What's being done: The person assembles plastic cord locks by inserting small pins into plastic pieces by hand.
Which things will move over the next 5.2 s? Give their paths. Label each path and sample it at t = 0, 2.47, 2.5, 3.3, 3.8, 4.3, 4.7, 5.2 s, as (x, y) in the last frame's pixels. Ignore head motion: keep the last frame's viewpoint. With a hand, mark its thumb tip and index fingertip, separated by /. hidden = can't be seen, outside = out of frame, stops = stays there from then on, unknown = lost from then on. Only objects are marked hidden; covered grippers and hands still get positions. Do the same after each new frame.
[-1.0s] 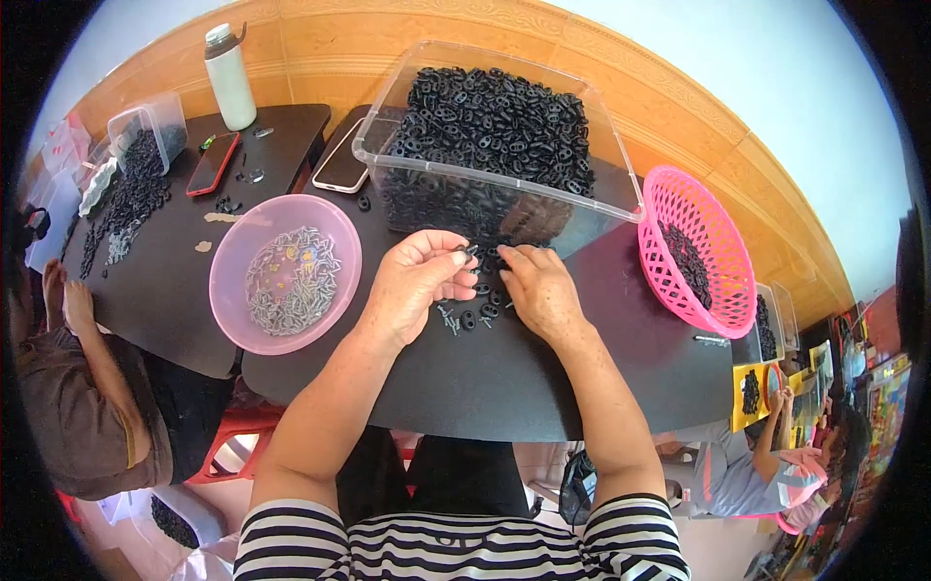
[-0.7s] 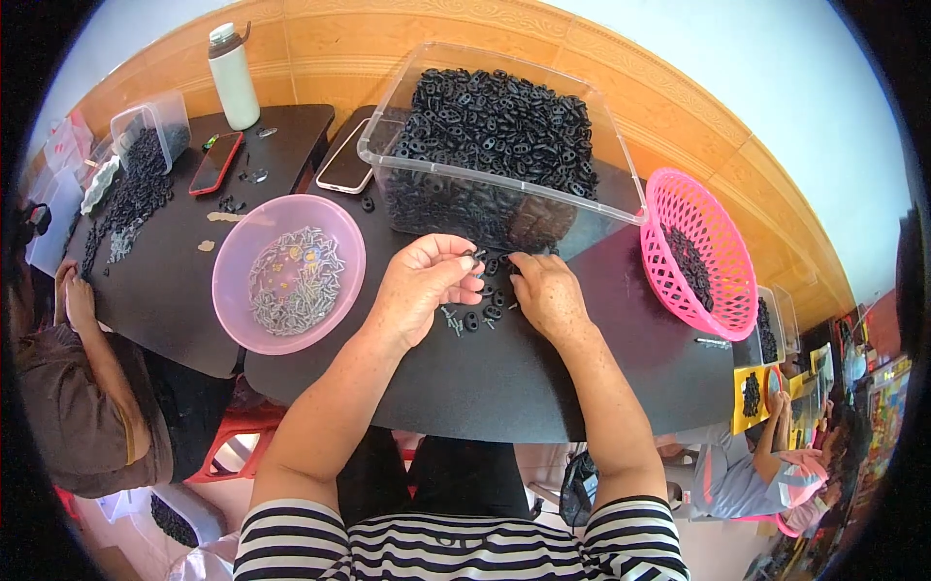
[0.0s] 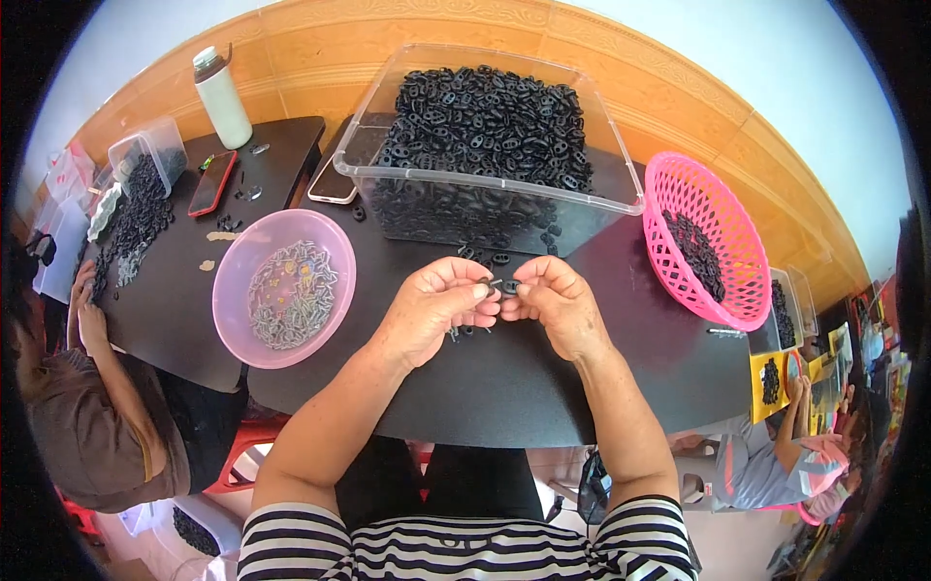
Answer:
black cord lock insert with metal pin: (493, 288) (494, 293) (495, 294) (501, 310) (504, 305) (502, 309) (503, 306) (498, 297)
left hand: (482, 287)/(488, 279) (488, 291)/(488, 279) (487, 291)/(488, 278) (496, 306)/(498, 286) (495, 303)/(493, 287) (494, 305)/(491, 287) (494, 303)/(491, 285) (492, 297)/(486, 279)
right hand: (525, 285)/(513, 274) (525, 282)/(516, 268) (527, 281)/(517, 268) (509, 296)/(507, 296) (529, 279)/(520, 271) (522, 285)/(512, 280) (516, 292)/(509, 284) (508, 298)/(504, 283)

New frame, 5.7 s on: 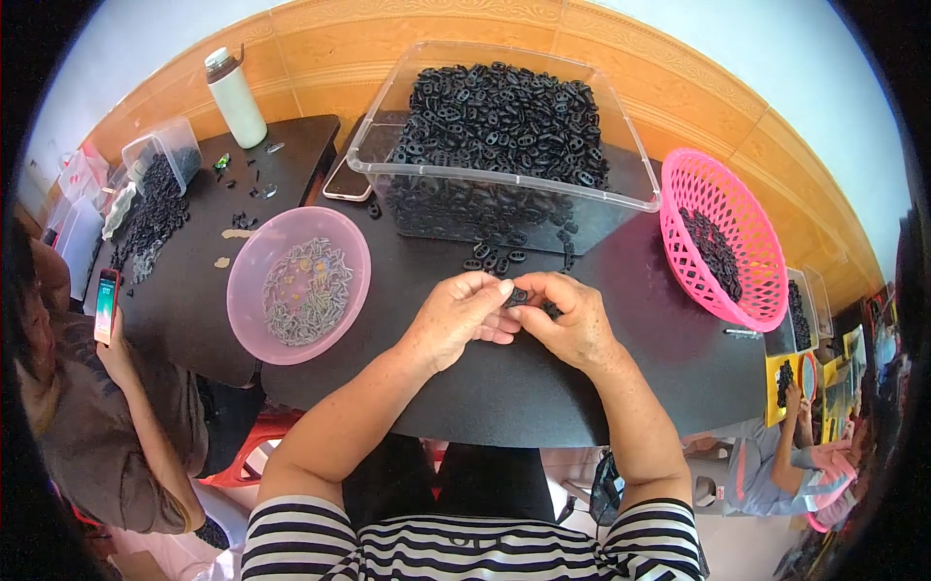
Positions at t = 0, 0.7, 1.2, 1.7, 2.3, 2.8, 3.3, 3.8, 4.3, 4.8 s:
black oval cord lock shell: (518, 296) (519, 300) (721, 233) hidden hidden hidden hidden hidden hidden hidden
left hand: (505, 284)/(511, 291) (504, 289)/(513, 299) (468, 249)/(475, 251) (494, 303)/(494, 296) (496, 318)/(493, 314) (499, 318)/(498, 310) (485, 291)/(485, 284) (513, 309)/(516, 295) (482, 322)/(486, 311) (524, 294)/(524, 285)
right hand: (517, 313)/(523, 285) (513, 315)/(522, 289) (717, 240)/(728, 220) (540, 317)/(535, 300) (521, 332)/(521, 321) (518, 314)/(522, 309) (552, 290)/(553, 289) (562, 288)/(564, 286) unknown

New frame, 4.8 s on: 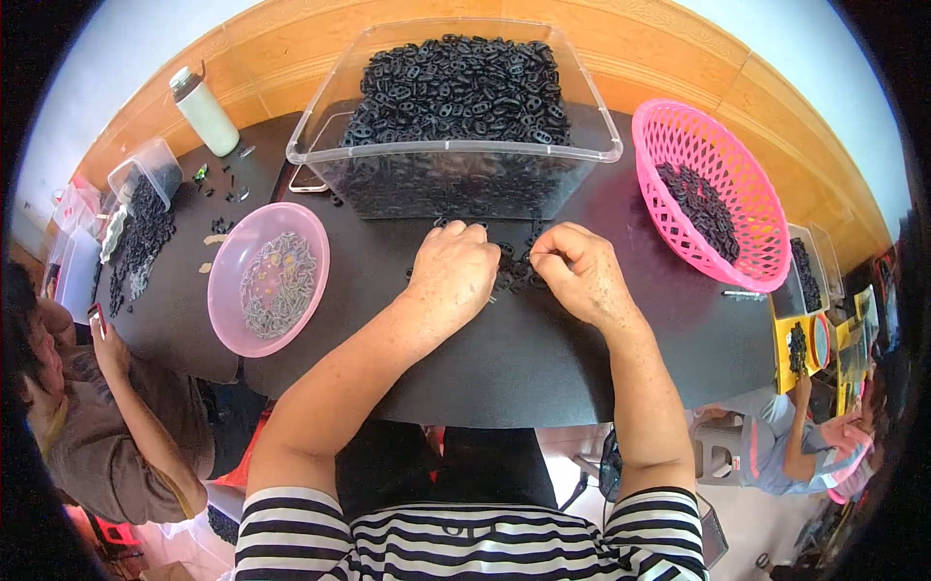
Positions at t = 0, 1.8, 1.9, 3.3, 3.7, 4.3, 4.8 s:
black cord lock insert: hidden (491, 282) (492, 282) (453, 241) (466, 256) (484, 269) (489, 270)
small metal pin: hidden (498, 283) (498, 283) (454, 237) (467, 251) (487, 264) (490, 266)
black oval cord lock shell: hidden hidden hidden hidden (528, 253) (516, 255) (506, 253)
left hand: (492, 268)/(491, 257) (484, 283)/(488, 272) (484, 283)/(488, 272) (439, 244)/(444, 231) (452, 253)/(457, 242) (474, 268)/(482, 256) (479, 271)/(485, 258)
right hand: (547, 258)/(544, 255) (508, 280)/(504, 283) (508, 281)/(503, 283) (521, 251)/(519, 234) (535, 254)/(526, 237) (524, 252)/(525, 243) (521, 248)/(521, 243)

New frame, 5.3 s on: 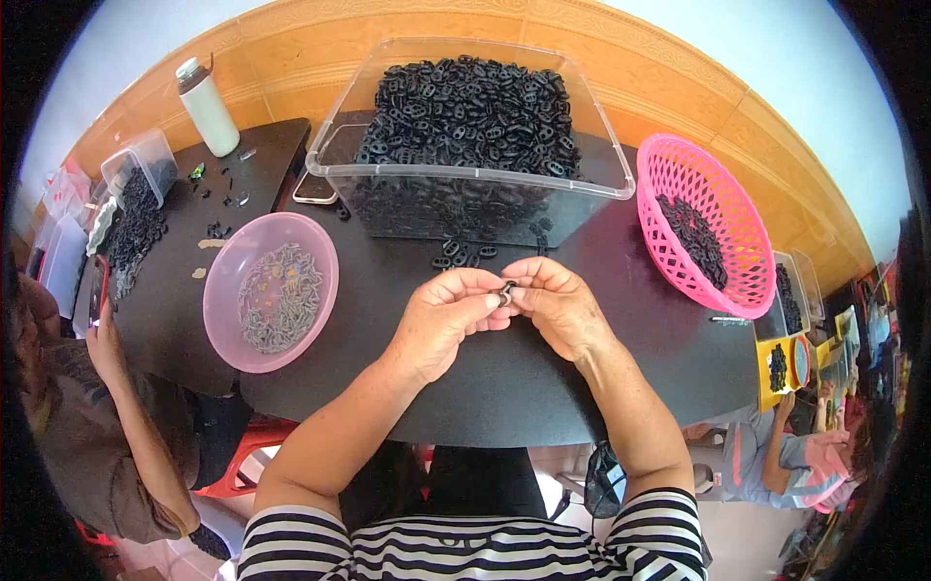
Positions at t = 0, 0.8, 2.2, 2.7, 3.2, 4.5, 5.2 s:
black oval cord lock shell: (511, 288) (520, 282) (501, 291) (496, 284) (500, 290) (502, 307) (501, 301)
left hand: (491, 293)/(499, 283) (494, 296)/(495, 283) (493, 294)/(489, 275) (484, 287)/(482, 274) (483, 284)/(489, 288) (488, 298)/(496, 299) (483, 290)/(491, 295)
right hand: (518, 288)/(511, 272) (530, 279)/(524, 270) (516, 291)/(508, 282) (496, 307)/(497, 274) (506, 307)/(507, 271) (511, 321)/(501, 291) (500, 319)/(500, 287)

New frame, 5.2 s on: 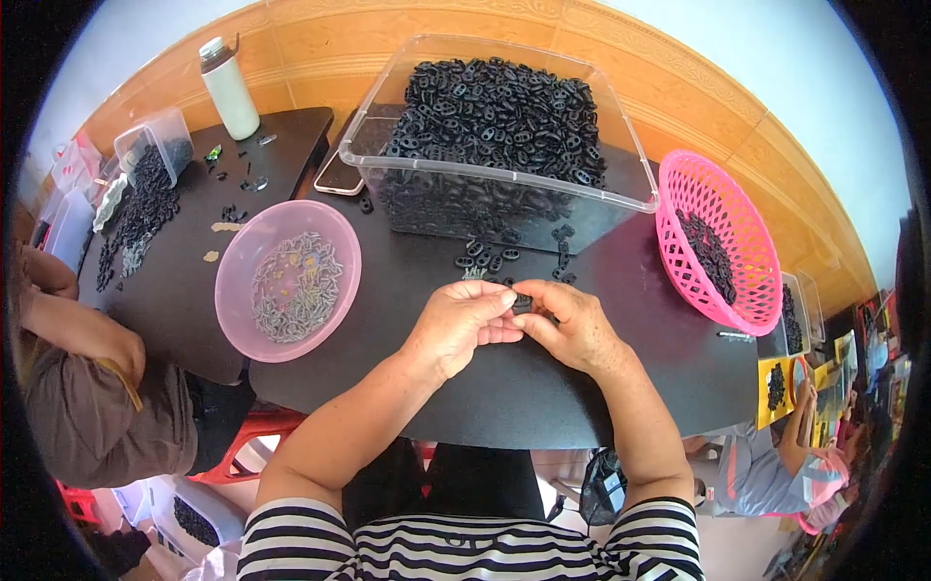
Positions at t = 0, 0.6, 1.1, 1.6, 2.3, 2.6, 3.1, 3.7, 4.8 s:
black oval cord lock shell: (522, 304) (531, 318) (628, 259) hidden hidden hidden hidden hidden hidden
left hand: (505, 292)/(511, 297) (515, 308)/(522, 313) (483, 268)/(491, 263) (491, 302)/(491, 295) (504, 308)/(506, 299) (511, 312)/(512, 300) (501, 316)/(503, 302) (484, 259)/(490, 269) (496, 287)/(500, 284)
right hand: (520, 321)/(522, 290) (523, 337)/(530, 308) (628, 268)/(633, 253) (561, 302)/(559, 294) (536, 312)/(534, 300) (537, 310)/(536, 301) (525, 331)/(523, 321) (528, 325)/(527, 319) (530, 309)/(529, 303)

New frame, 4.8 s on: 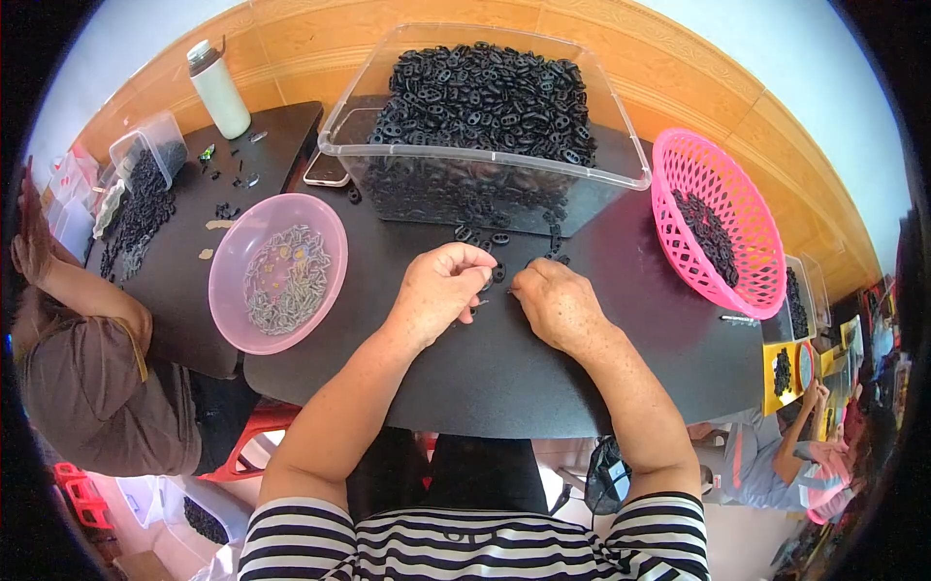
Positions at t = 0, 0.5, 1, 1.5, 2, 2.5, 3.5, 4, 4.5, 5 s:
small metal pin: hidden hidden (497, 285) (503, 282) (505, 280) (507, 287) (511, 277) (520, 276) (520, 280) (519, 284)
left hand: (486, 272)/(491, 269) (485, 303)/(477, 298) (498, 271)/(497, 278) (497, 276)/(503, 281) (500, 269)/(507, 273) (501, 273)/(504, 283) (499, 272)/(506, 278) (496, 279)/(504, 267) (501, 279)/(506, 275) (504, 287)/(510, 276)
right hand: (523, 294)/(522, 288) (516, 292)/(522, 284) (505, 289)/(509, 289) (515, 287)/(516, 282) (517, 284)/(520, 280) (519, 286)/(518, 290) (519, 283)/(523, 273) (532, 276)/(535, 269) (523, 285)/(524, 280) (530, 287)/(531, 284)

